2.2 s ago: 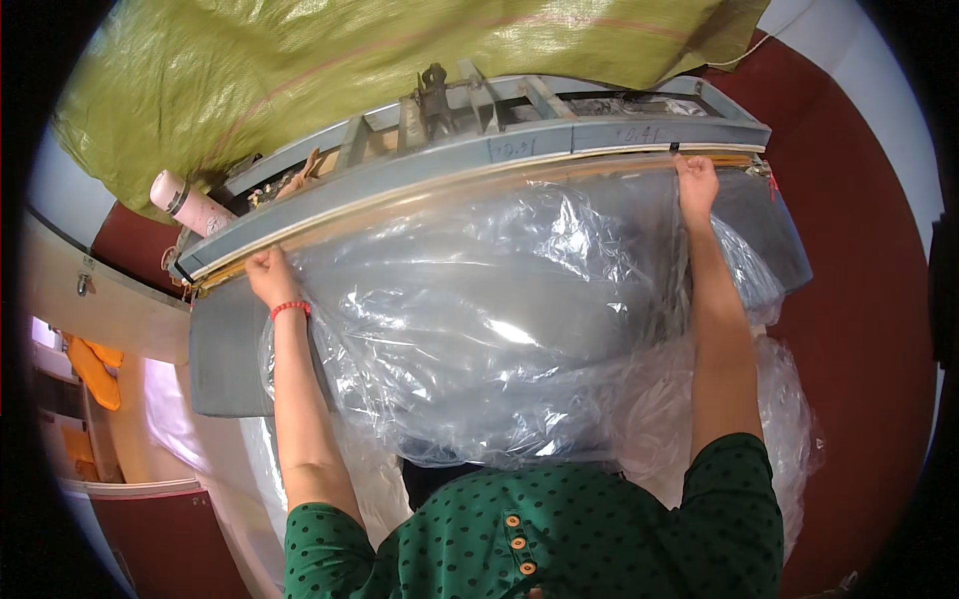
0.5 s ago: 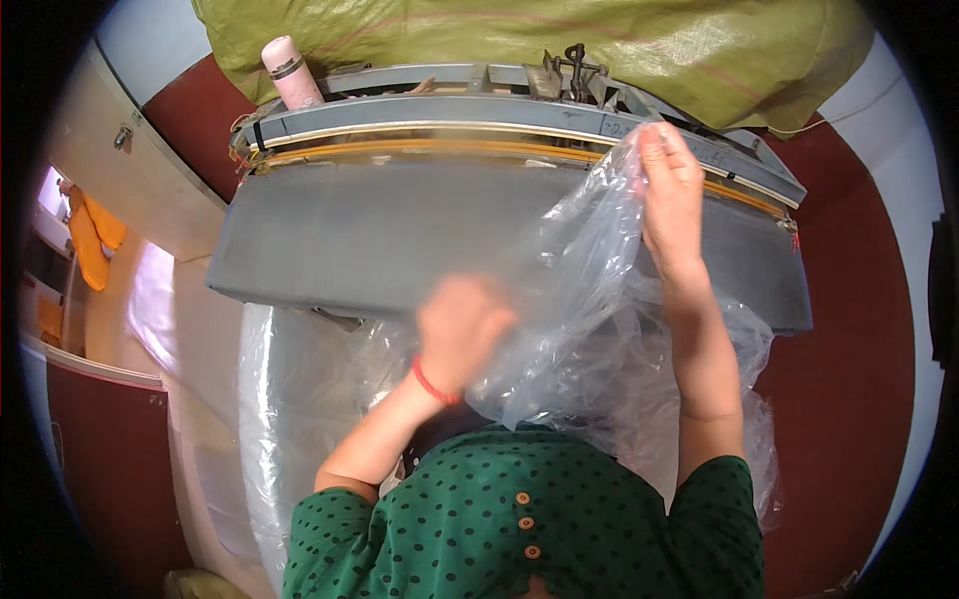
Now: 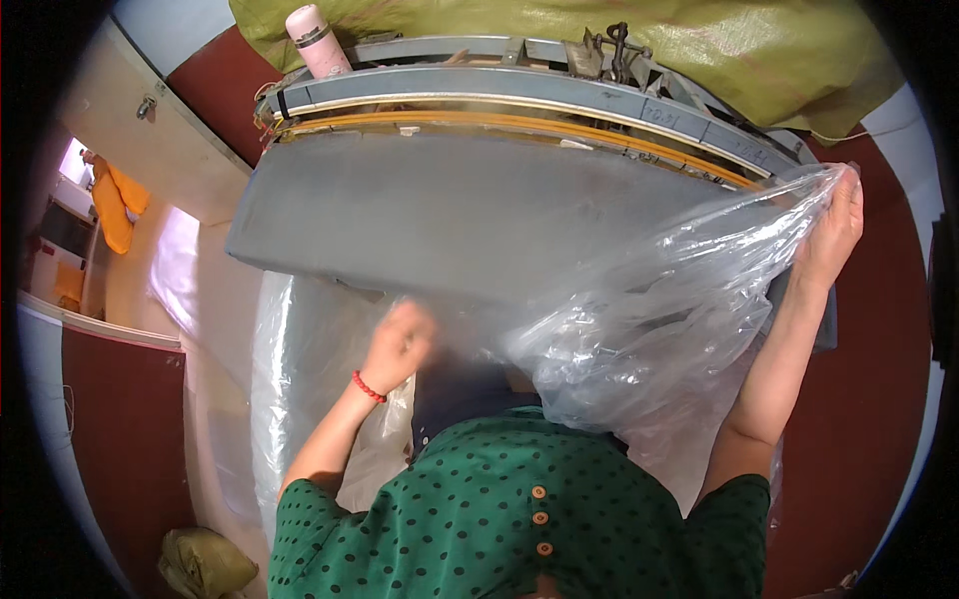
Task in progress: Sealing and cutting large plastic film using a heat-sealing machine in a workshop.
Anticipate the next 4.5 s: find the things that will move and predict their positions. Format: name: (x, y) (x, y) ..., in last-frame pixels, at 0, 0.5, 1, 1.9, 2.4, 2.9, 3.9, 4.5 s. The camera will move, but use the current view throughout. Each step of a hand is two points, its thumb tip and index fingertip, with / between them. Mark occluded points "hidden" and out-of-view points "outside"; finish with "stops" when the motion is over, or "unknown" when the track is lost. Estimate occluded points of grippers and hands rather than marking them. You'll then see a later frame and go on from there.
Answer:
clear plastic film sheet: (644, 322) (631, 319) (549, 268) (669, 336) (676, 334) (635, 311) (527, 266) (532, 281)
left hand: (438, 342)/(442, 332) (308, 317)/(307, 311) (301, 192)/(284, 175) (678, 435)/(709, 397) (489, 290)/(484, 207) (466, 312)/(479, 310) (254, 194)/(270, 162) (382, 233)/(380, 196)
right hand: (850, 175)/(831, 166) (856, 226)/(844, 216) (822, 279)/(819, 287) (821, 288)/(820, 298) stops

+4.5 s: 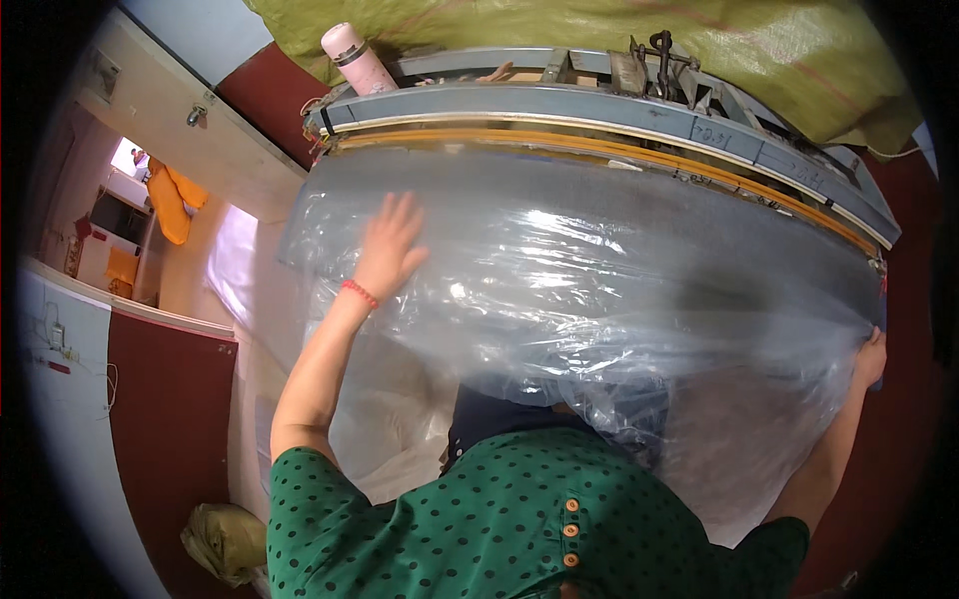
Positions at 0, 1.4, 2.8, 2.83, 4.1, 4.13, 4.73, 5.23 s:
clear plastic film sheet: (577, 307) (632, 285) (603, 327) (603, 327) (598, 320) (598, 320) (592, 321) (588, 321)
left hand: (427, 252)/(425, 216) (368, 139)/(368, 150) (452, 292)/(434, 241) (458, 294)/(440, 240) (404, 193)/(399, 185) (402, 190)/(397, 185) (398, 208)/(388, 211) (393, 211)/(384, 214)
right hand: (878, 327)/(877, 335) (858, 237)/(857, 247) (837, 324)/(836, 330) (839, 331)/(839, 337) (844, 339)/(845, 346) stops

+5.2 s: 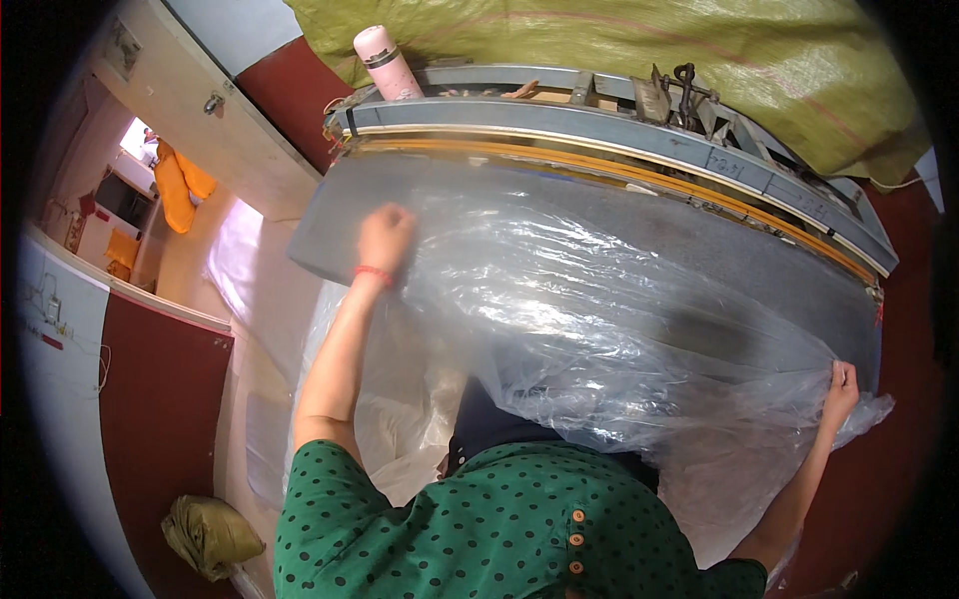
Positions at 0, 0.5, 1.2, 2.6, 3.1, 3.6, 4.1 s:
clear plastic film sheet: (599, 337) (605, 333) (612, 329) (676, 273) (693, 368) (719, 451) outside
left hand: (413, 217)/(404, 219) (416, 192)/(408, 195) (436, 177)/(427, 177) (398, 154)/(397, 152) (496, 383)/(503, 362) (593, 372)/(596, 366) (514, 351)/(518, 353)
right hand: (840, 363)/(841, 366) (840, 364)/(841, 366) (847, 362)/(846, 365) (872, 291)/(875, 287) (754, 428)/(760, 429) (723, 437)/(723, 446) unknown

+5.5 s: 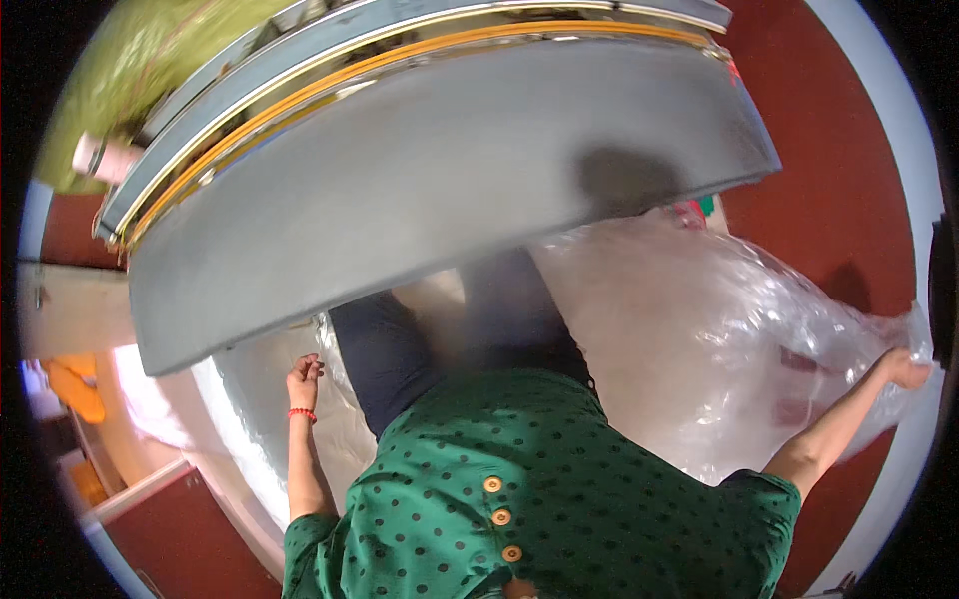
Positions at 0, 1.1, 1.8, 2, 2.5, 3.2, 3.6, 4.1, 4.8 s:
clear plastic film sheet: (734, 337) (584, 331) stops
clear plastic film sheet: (270, 412) (225, 448) (228, 426) (216, 431) (215, 429) (210, 428) (218, 427) (235, 406) (212, 415)
left hand: (318, 368)/(321, 362) (314, 399)/(313, 397) (367, 376)/(361, 370) (333, 354)/(325, 348) (326, 348)/(321, 345) (327, 360)/(318, 358) (302, 360)/(293, 371) (181, 364)/(179, 368) (147, 358)/(149, 351)
right hand: (917, 341)/(925, 346) (497, 272)/(492, 258) (380, 343)/(386, 336) (373, 347)/(382, 337) (370, 347)/(381, 342) (365, 344)/(340, 329) (400, 351)/(398, 338) (505, 305)/(511, 285) (537, 305)/(541, 291)

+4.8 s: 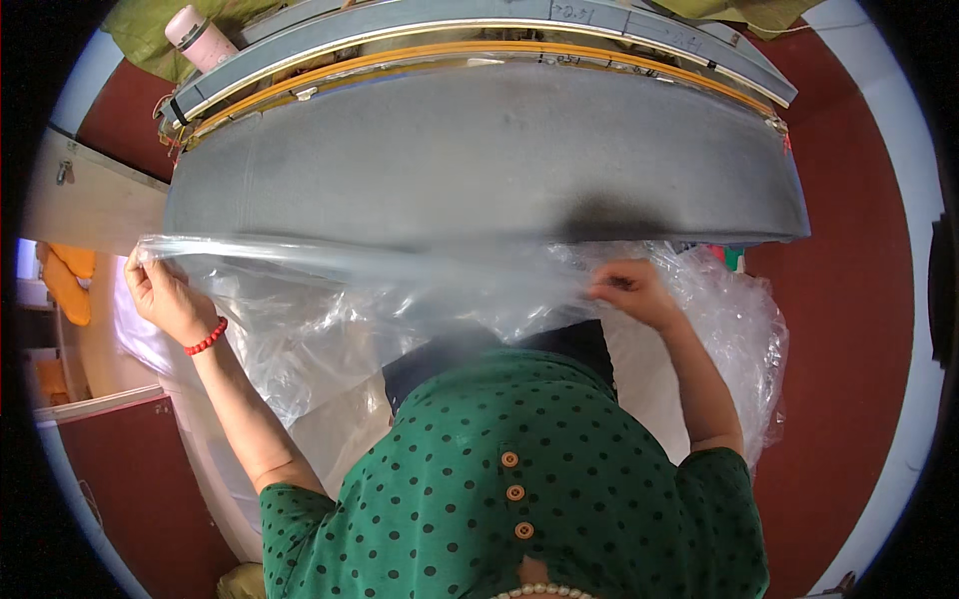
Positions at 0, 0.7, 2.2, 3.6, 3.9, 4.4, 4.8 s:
clear plastic film sheet: (375, 307) (438, 313) (425, 195) (264, 334) (267, 293) (590, 233) (594, 203)
left hand: (146, 253)/(151, 245) (132, 329)/(137, 321) (148, 257)/(131, 247) (183, 350)/(190, 351) (90, 256)/(98, 251) (341, 340)/(341, 294) (336, 145)/(336, 145)
right hand: (597, 297)/(601, 286) (801, 229)/(795, 224) (709, 129)/(725, 118) (299, 296)/(267, 244) (413, 351)/(410, 335) (831, 231)/(835, 225) (756, 170)/(765, 168)

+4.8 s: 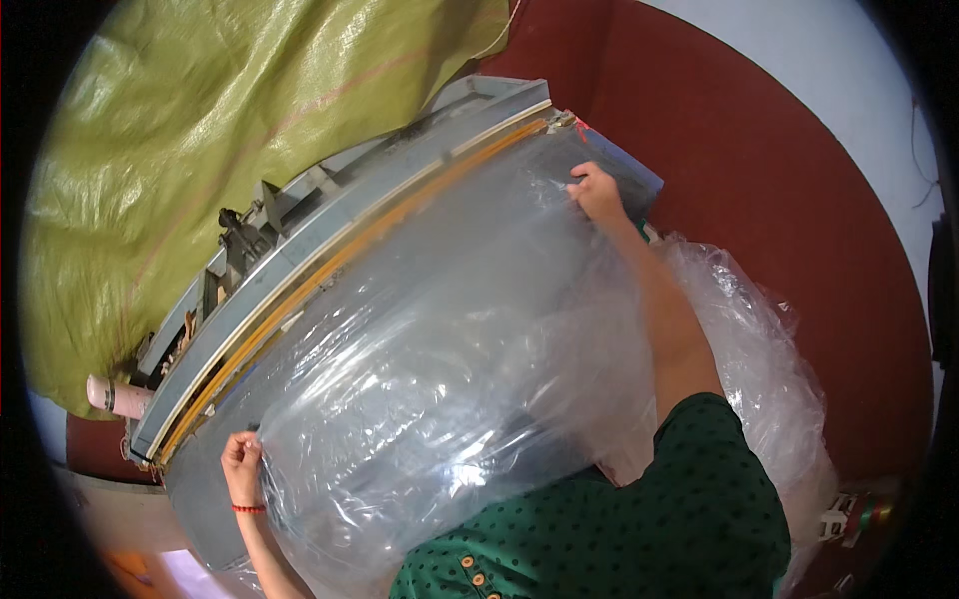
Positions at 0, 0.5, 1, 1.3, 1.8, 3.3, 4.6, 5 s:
clear plastic film sheet: (442, 367) (420, 362) (419, 357) (407, 383) (295, 494) (355, 455) (361, 385) (317, 451)
left hand: (253, 442)/(253, 442) (250, 446)/(251, 448) (255, 448)/(253, 446) (260, 484)/(249, 460) (142, 572)/(134, 562) (212, 472)/(206, 474) (169, 452)/(172, 449) (173, 490)/(171, 488)
right hand: (572, 184)/(579, 173) (523, 180)/(533, 175) (521, 164)/(530, 152) (512, 168)/(521, 164) (536, 147)/(546, 146) (677, 157)/(672, 155) (564, 112)/(560, 117) (221, 359)/(210, 337)

